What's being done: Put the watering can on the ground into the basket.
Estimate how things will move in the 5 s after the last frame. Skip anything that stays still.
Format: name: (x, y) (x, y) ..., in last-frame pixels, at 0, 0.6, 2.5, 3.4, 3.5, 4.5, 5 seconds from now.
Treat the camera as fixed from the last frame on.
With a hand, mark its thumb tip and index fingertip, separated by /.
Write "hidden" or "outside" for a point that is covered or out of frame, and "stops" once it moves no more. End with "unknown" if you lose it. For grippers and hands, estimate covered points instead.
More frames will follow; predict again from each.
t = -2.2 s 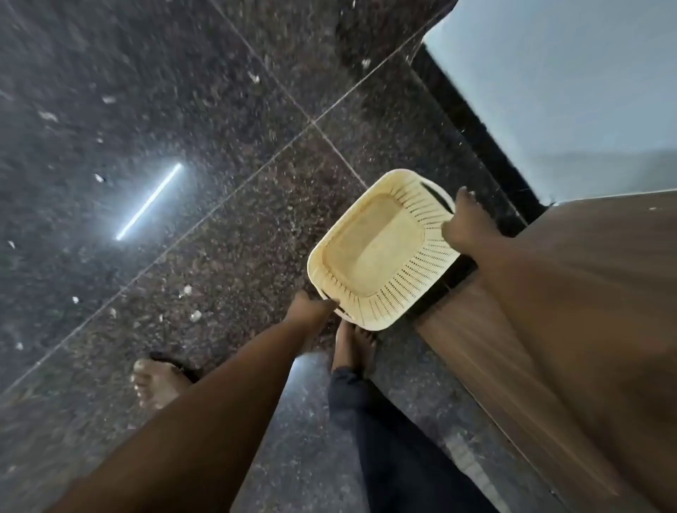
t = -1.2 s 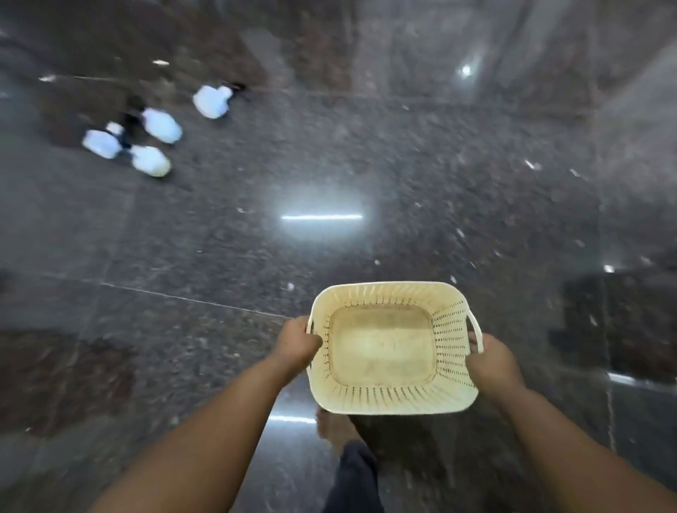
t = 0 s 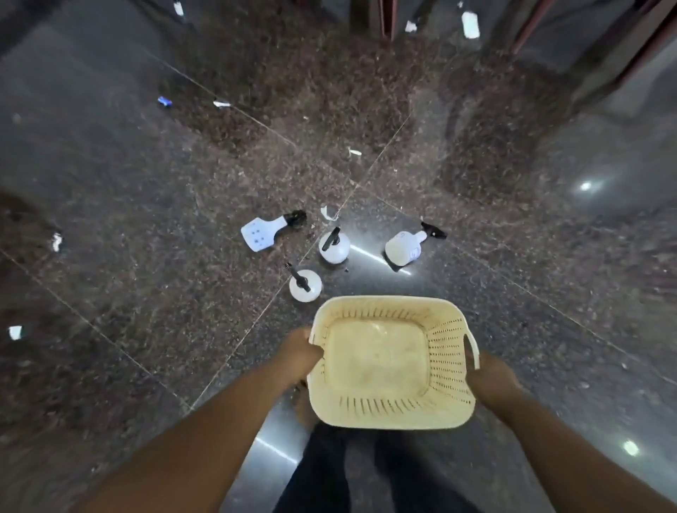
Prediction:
cream plastic basket: (389, 362) (385, 305) (381, 294) stops
white spray bottle with black trigger: (305, 285) (305, 285) (366, 280) (367, 283) (370, 284) (365, 293) (365, 293)
white spray bottle with black trigger: (334, 246) (334, 246) (410, 267) (396, 277) (396, 275) (401, 285) (401, 285)
white spray bottle with blue dots: (262, 233) (262, 233) (262, 233) (262, 233) (262, 233) (248, 229) (297, 273)
white spray bottle with printed label: (405, 248) (405, 248) (405, 248) (405, 248) (405, 248) (405, 243) (445, 227)
left hand: (316, 356)/(330, 353) (334, 314)/(342, 309) (358, 270)/(359, 267) (373, 274)/(379, 269) (378, 272)/(378, 260) (295, 235)/(295, 207) unknown
right hand: (465, 364)/(459, 375) (443, 305)/(441, 308) (436, 265)/(432, 250) (401, 275)/(398, 270) (397, 271)/(398, 263) (427, 237)/(424, 228) (457, 254)/(462, 260)

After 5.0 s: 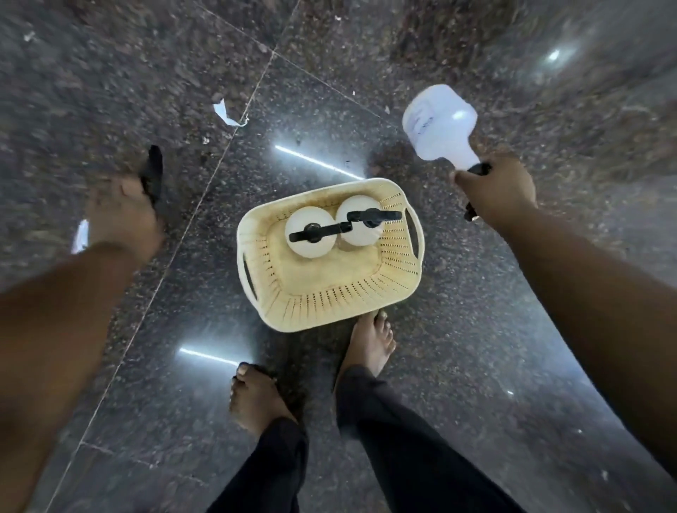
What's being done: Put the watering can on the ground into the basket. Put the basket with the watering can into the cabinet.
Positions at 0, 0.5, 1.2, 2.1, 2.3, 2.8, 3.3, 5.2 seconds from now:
cream plastic basket: (329, 255) (329, 255) (329, 255) (335, 272) (360, 343) outside hidden outside
white spray bottle with blue dots: (188, 234) (302, 319) (295, 277) (300, 306) stops
white spray bottle with printed label: (441, 125) (382, 299) (343, 267) (337, 299) stops
right hand: (458, 175)/(465, 184) (398, 322)/(409, 320) (350, 263)/(356, 280) (432, 281)/(423, 274) (476, 363)/(463, 361) outside unknown

